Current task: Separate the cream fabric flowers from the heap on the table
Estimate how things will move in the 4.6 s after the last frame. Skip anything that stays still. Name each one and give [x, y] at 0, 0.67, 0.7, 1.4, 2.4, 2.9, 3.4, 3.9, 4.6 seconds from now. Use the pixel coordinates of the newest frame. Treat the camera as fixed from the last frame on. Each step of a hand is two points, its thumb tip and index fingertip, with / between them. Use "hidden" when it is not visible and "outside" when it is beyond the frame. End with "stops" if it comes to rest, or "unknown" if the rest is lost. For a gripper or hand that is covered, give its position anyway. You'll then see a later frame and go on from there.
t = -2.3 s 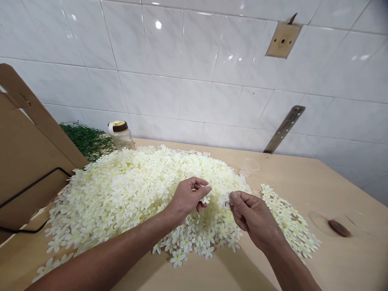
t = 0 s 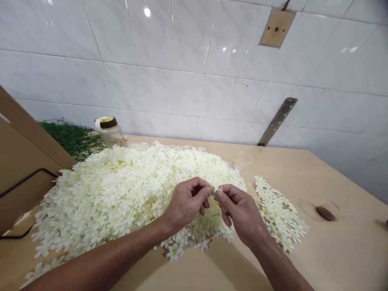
left hand: [213, 187]/[212, 195] [215, 186]/[215, 197] [215, 187]/[215, 197] [208, 179]/[204, 190] [204, 176]/[200, 185] [206, 176]/[201, 185] [213, 189]/[211, 196] [217, 189]/[213, 200] [203, 174]/[199, 187]
right hand: [217, 193]/[216, 198] [217, 195]/[219, 204] [217, 195]/[220, 205] [216, 196]/[219, 207] [222, 191]/[218, 201] [219, 191]/[216, 188] [216, 194]/[213, 197] [215, 198]/[219, 207] [222, 191]/[226, 207]

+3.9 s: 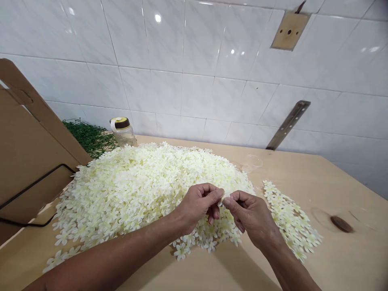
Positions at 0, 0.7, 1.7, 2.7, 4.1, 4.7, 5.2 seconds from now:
cream fabric flower: [223, 199] [219, 192] [222, 199] [219, 193] [223, 200] [222, 193] [220, 191]
left hand: [226, 191]/[222, 202] [213, 176]/[208, 188] [223, 191]/[221, 197] [216, 180]/[210, 190] [224, 192]/[222, 200] [218, 183]/[213, 193] [215, 180]/[210, 191]
right hand: [224, 199]/[228, 209] [231, 193]/[235, 209] [223, 196]/[220, 201] [227, 197]/[225, 207] [222, 197]/[227, 209] [230, 192]/[233, 211] [229, 194]/[230, 202]

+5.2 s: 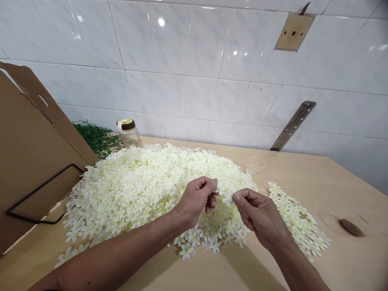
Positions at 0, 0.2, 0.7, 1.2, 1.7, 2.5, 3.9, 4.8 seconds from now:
cream fabric flower: [225, 192] [223, 189] [227, 200] [229, 201] [225, 192] [228, 197] [273, 213] hidden
left hand: [220, 180]/[215, 192] [222, 182]/[218, 192] [228, 191]/[224, 199] [230, 190]/[224, 199] [221, 180]/[216, 188] [226, 187]/[226, 196] [228, 195]/[227, 197] [240, 206]/[236, 190]
right hand: [234, 195]/[235, 203] [233, 194]/[230, 191] [229, 198]/[228, 206] [231, 196]/[237, 212] [234, 193]/[231, 204] [230, 198]/[233, 209] [271, 224]/[272, 219] [256, 199]/[247, 190]

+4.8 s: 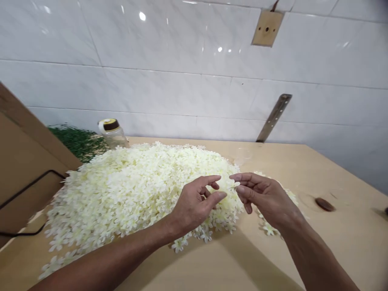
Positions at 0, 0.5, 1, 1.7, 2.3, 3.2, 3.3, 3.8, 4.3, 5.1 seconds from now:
cream fabric flower: [230, 184] [212, 175] [209, 174] [207, 173] [203, 174] [214, 187] [214, 187] [215, 188] [210, 192] [208, 187]
left hand: [224, 193]/[221, 180] [212, 181]/[212, 168] [210, 178]/[209, 172] [210, 174]/[213, 173] [206, 175]/[201, 189] [214, 178]/[224, 198] [214, 177]/[223, 196] [215, 180]/[219, 197] [213, 177]/[215, 192] [207, 174]/[210, 183]
right hand: [238, 186]/[232, 179] [216, 176]/[214, 172] [217, 174]/[211, 176] [215, 181]/[211, 175] [219, 177]/[218, 172] [211, 192]/[205, 178] [210, 192]/[207, 176] [213, 191]/[211, 189] [212, 197]/[206, 174] [214, 186]/[213, 174]

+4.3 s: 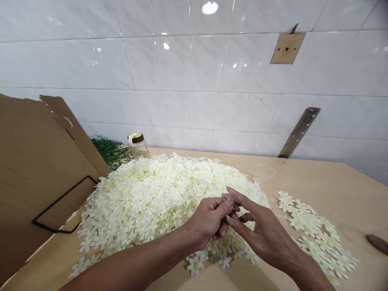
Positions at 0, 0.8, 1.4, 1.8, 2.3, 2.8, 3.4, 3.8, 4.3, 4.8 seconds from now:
cream fabric flower: [231, 212] [228, 206] [226, 202] [230, 205] [232, 202] [228, 205] [234, 201] [240, 202] [232, 201] [236, 204]
left hand: [235, 197]/[236, 212] [227, 193]/[230, 202] [230, 195]/[234, 204] [231, 200]/[240, 205] [235, 199]/[243, 211] [230, 193]/[234, 208] [233, 193]/[238, 213] [239, 201]/[243, 215] [232, 195]/[227, 214] [235, 199]/[235, 209]
right hand: [233, 218]/[227, 191] [235, 206]/[233, 192] [228, 213]/[223, 194] [232, 210]/[224, 199] [237, 203]/[230, 204] [230, 212]/[225, 199] [238, 205]/[231, 200] [243, 205]/[238, 201] [236, 207]/[230, 195] [238, 203]/[238, 198]

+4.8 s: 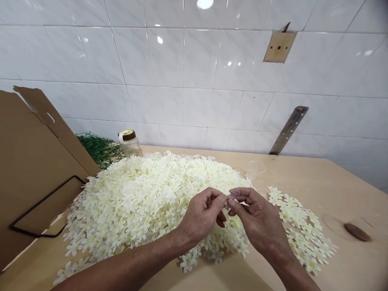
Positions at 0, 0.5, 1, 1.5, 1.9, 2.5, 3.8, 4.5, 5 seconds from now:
left hand: [227, 196]/[227, 205] [224, 192]/[221, 196] [227, 196]/[226, 208] [227, 197]/[226, 212] [224, 194]/[220, 204] [226, 195]/[226, 203] [225, 197]/[220, 205] [222, 197]/[221, 203] [221, 200]/[220, 193]
right hand: [230, 200]/[230, 195] [227, 202]/[224, 188] [226, 203]/[221, 192] [229, 203]/[221, 203] [226, 201]/[225, 188] [231, 195]/[229, 197] [228, 200]/[224, 201] [230, 195]/[227, 201] [228, 195]/[226, 205]

